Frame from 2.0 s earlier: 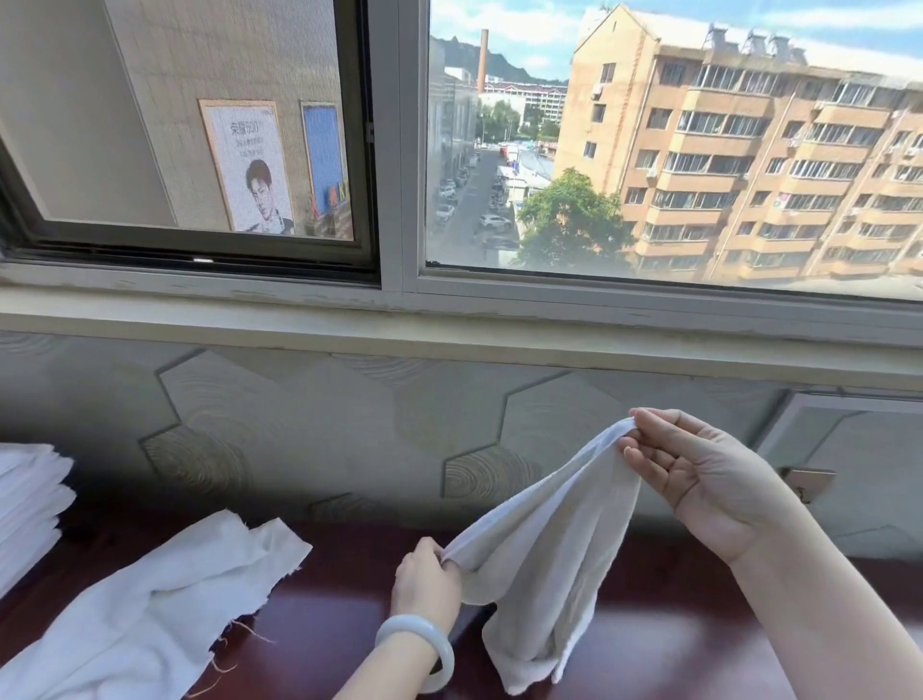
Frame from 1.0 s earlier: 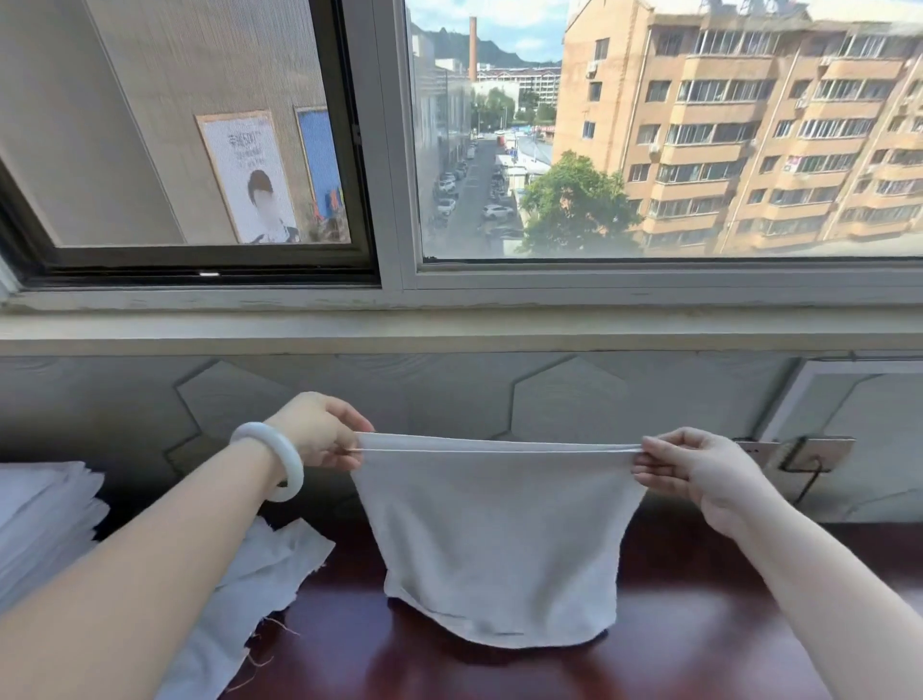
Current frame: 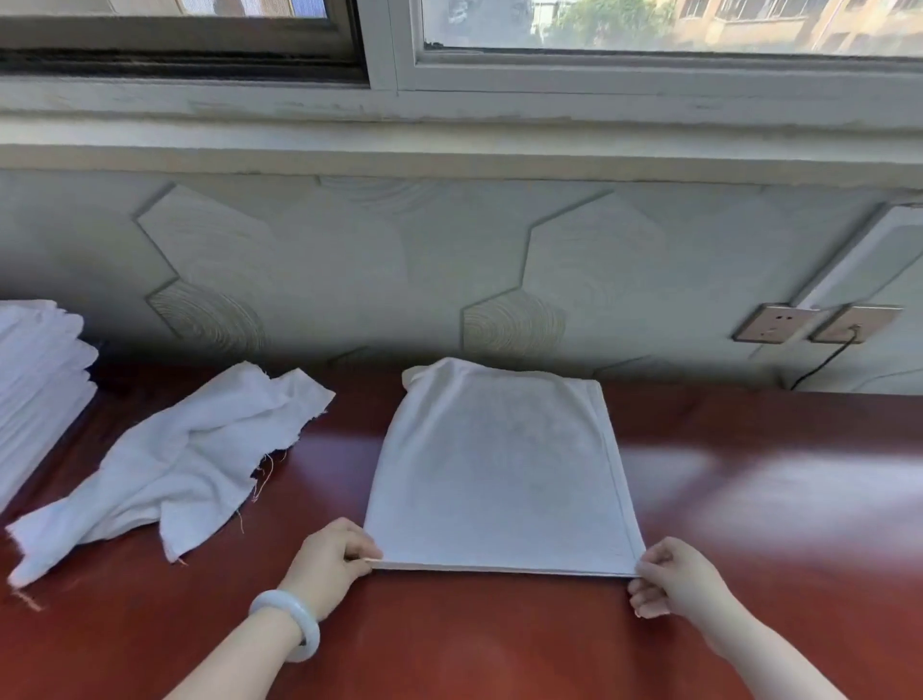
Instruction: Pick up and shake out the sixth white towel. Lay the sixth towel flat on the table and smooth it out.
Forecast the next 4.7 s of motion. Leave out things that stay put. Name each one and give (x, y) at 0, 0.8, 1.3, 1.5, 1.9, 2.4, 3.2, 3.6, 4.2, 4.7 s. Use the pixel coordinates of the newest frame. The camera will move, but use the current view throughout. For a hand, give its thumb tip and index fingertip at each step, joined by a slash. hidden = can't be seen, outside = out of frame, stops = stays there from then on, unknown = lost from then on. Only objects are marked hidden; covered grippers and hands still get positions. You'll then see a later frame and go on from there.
white hemmed towel: (505, 473) (508, 523) (519, 502) (511, 485) (500, 475) (474, 461) (495, 479) (496, 480) (490, 476) (490, 488)
left hand: (365, 571)/(379, 567) (398, 565)/(401, 551) (440, 496)/(434, 460) (440, 499)/(435, 462) (441, 505)/(434, 463) (440, 504)/(427, 459) (398, 418)/(381, 402) (418, 376)/(407, 391) (447, 412)/(437, 397) (460, 439)/(450, 407)
right hand: (648, 581)/(649, 575) (614, 606)/(622, 596) (609, 471)/(605, 455) (470, 411)/(459, 407) (412, 428)/(423, 421) (404, 362)/(400, 361) (611, 417)/(618, 412) (592, 410)/(603, 405) (519, 422)/(529, 398) (516, 424)/(531, 394)

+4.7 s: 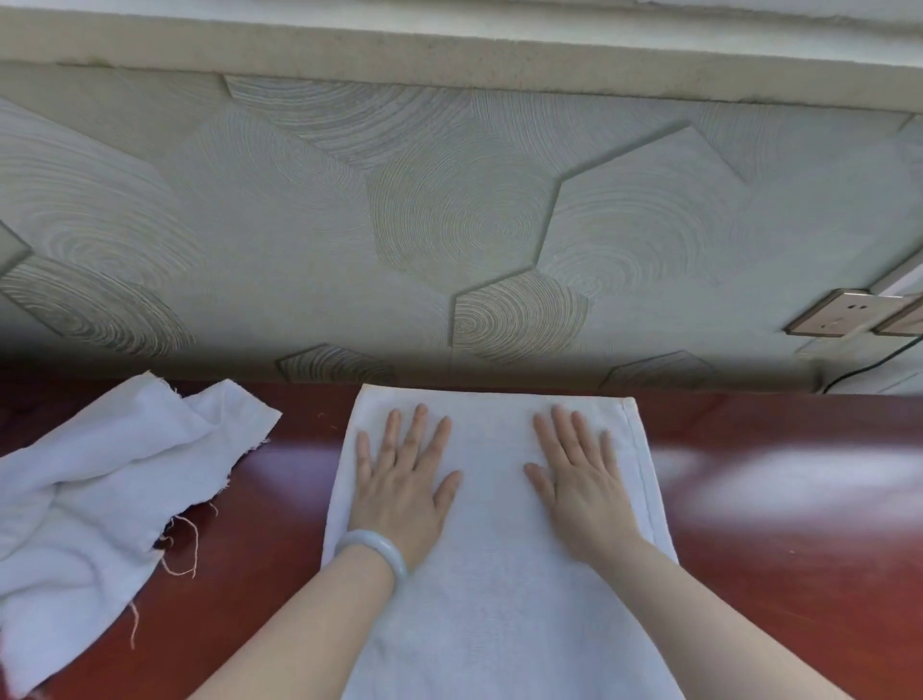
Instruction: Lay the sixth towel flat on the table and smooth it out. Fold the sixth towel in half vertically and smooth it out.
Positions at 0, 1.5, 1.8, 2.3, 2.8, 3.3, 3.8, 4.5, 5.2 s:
white hemmed towel: (498, 541) (500, 583) (501, 586) (502, 599) (514, 696) (503, 647) (500, 634) (498, 608) (499, 605)
left hand: (454, 473)/(439, 427) (451, 630)/(430, 558) (409, 671)/(404, 592) outside outside (326, 573)/(318, 613) (328, 562)/(320, 583) (325, 519)/(331, 525) (434, 605)/(422, 546)
right hand: (532, 456)/(545, 409) (587, 604)/(609, 541) (591, 656)/(600, 581) outside outside (652, 596)/(643, 580) (636, 541)/(649, 557) (645, 512)/(645, 526) (502, 606)/(503, 534)

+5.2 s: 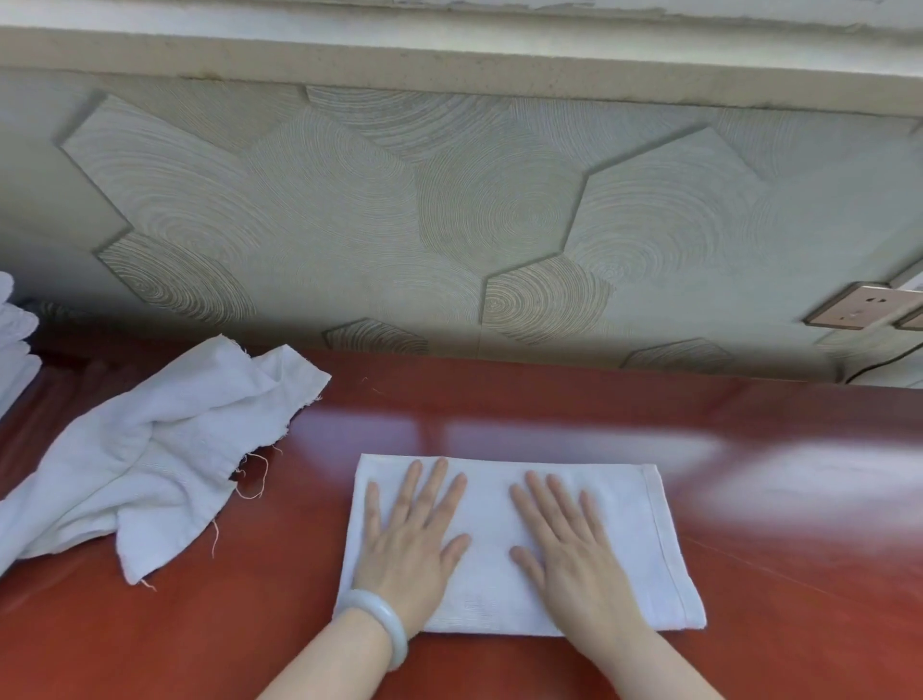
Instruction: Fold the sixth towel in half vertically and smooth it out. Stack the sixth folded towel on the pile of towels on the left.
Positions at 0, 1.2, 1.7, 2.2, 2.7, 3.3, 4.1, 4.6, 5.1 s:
white hemmed towel: (515, 546) (475, 528) (498, 532) (511, 528) (510, 529) (527, 529) (542, 534) (522, 538) (507, 524)
left hand: (460, 541)/(450, 494) (655, 570)/(673, 515) (483, 578)/(467, 523) (431, 637)/(475, 628) (474, 610)/(469, 561) (352, 610)/(320, 566) (330, 589)/(322, 589) (417, 514)/(398, 461) (385, 530)/(378, 542)
right hand: (518, 547)/(521, 488) (713, 627)/(716, 635) (612, 593)/(613, 541) (601, 664)/(544, 622) (581, 617)/(549, 566) (616, 600)/(583, 534) (379, 543)/(359, 487) (646, 535)/(657, 486) (650, 526)/(646, 523)

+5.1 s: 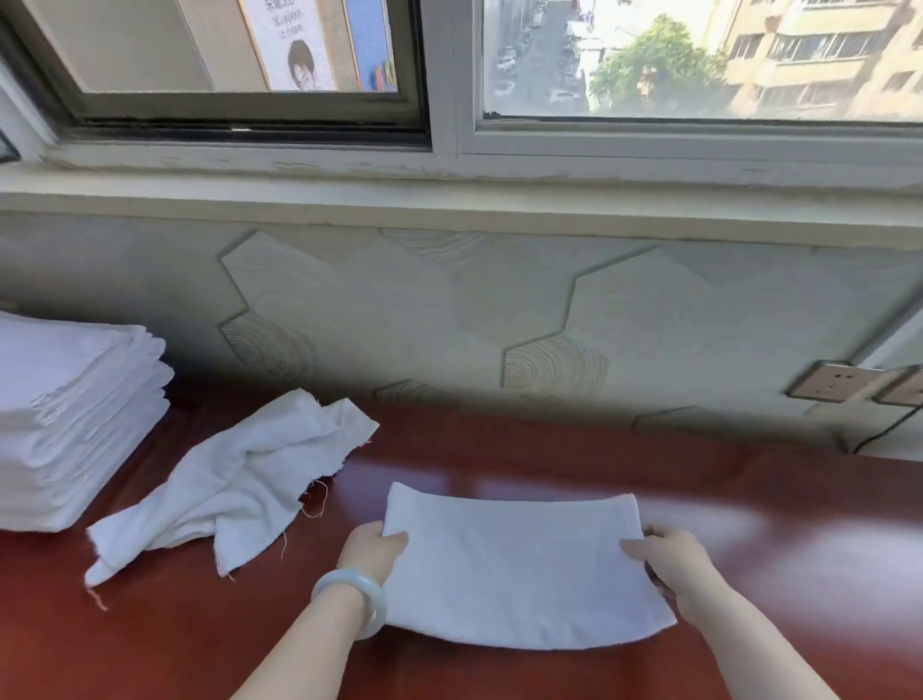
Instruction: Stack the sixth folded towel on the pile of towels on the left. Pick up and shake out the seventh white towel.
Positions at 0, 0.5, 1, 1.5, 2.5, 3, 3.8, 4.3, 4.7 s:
white hemmed towel: (519, 567) (344, 446) (70, 407) (84, 371) (41, 349) stops
white frayed towel: (245, 476) (245, 476) (245, 476) (245, 476) (246, 480) (408, 474) (490, 523) (478, 516) (482, 521)
left hand: (412, 542)/(407, 553) (159, 432)/(177, 440) outside outside (174, 474)/(190, 463) (303, 429)/(305, 412) (360, 560)/(360, 567) (355, 510)/(343, 482) (481, 493)/(486, 498)
right hand: (631, 556)/(629, 554) (365, 380)/(361, 363) (6, 331)/(20, 326) (66, 364)/(67, 361) (245, 501)/(243, 500) (527, 459)/(526, 464) (618, 594)/(613, 593) (652, 534)/(662, 512) (466, 510)/(478, 493)

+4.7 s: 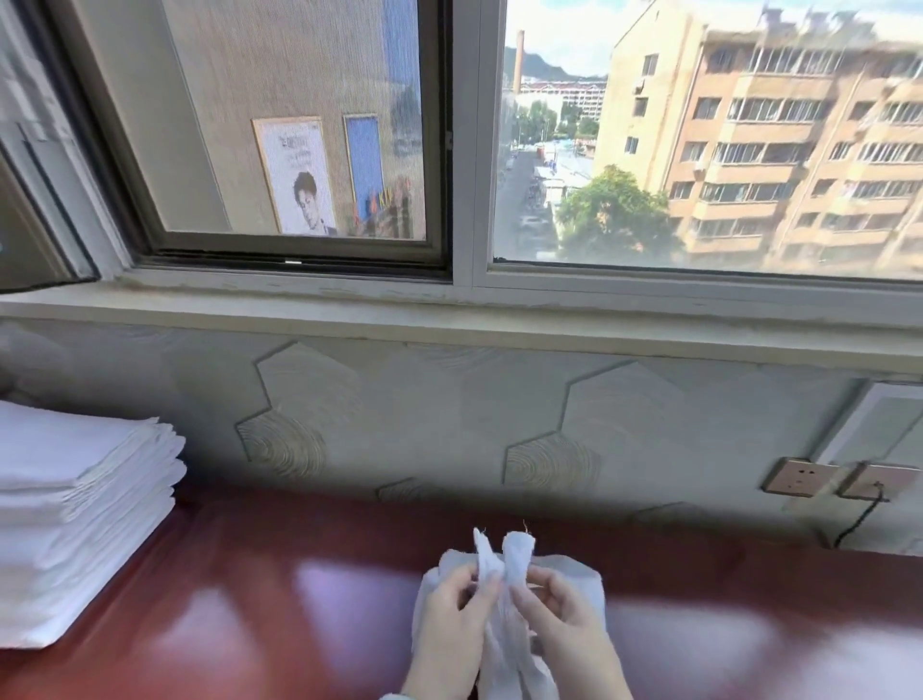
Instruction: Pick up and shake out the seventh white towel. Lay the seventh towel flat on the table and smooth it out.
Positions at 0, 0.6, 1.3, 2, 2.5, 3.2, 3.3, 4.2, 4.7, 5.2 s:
white frayed towel: (508, 613) (527, 663) (528, 699) (539, 589) (542, 500) (526, 425) (538, 410) (512, 647) (510, 669) (505, 665)
left hand: (511, 581)/(514, 586) (528, 569)/(533, 581) (542, 590)/(533, 564) (412, 573)/(425, 580) (375, 391)/(392, 380) (401, 346)/(408, 333) (408, 346)/(403, 337) outside outside outside/(434, 662)
right hand: (496, 598)/(504, 583) (528, 578)/(530, 587) (537, 577)/(535, 595) (610, 442)/(612, 449) (738, 401)/(738, 413) (683, 340)/(685, 354) (697, 339)/(700, 352) outside outside outside/(536, 666)

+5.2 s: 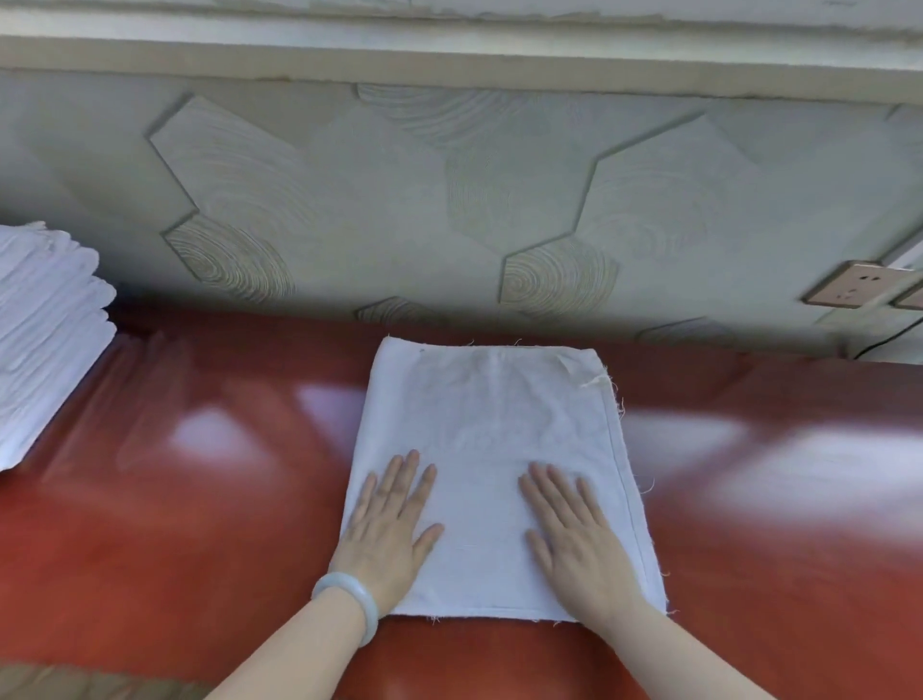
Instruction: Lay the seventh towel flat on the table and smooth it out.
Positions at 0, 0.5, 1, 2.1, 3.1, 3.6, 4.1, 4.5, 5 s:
white frayed towel: (498, 481) (492, 468) (501, 435) (485, 427) (483, 428) (482, 428) (493, 432) (496, 439) (493, 475)
left hand: (433, 516)/(424, 475) (432, 401)/(418, 387) (427, 403)/(416, 382) (394, 344)/(387, 343) (391, 340)/(377, 325) (431, 370)/(410, 349) (470, 375)/(469, 348) (437, 363)/(417, 333) (423, 414)/(405, 384)
right hand: (532, 527)/(530, 477) (514, 448)/(507, 419) (599, 372)/(581, 348) (581, 345)/(572, 353) (583, 340)/(593, 330) (538, 357)/(564, 337) (481, 367)/(487, 345) (558, 358)/(592, 335) (579, 414)/(616, 391)

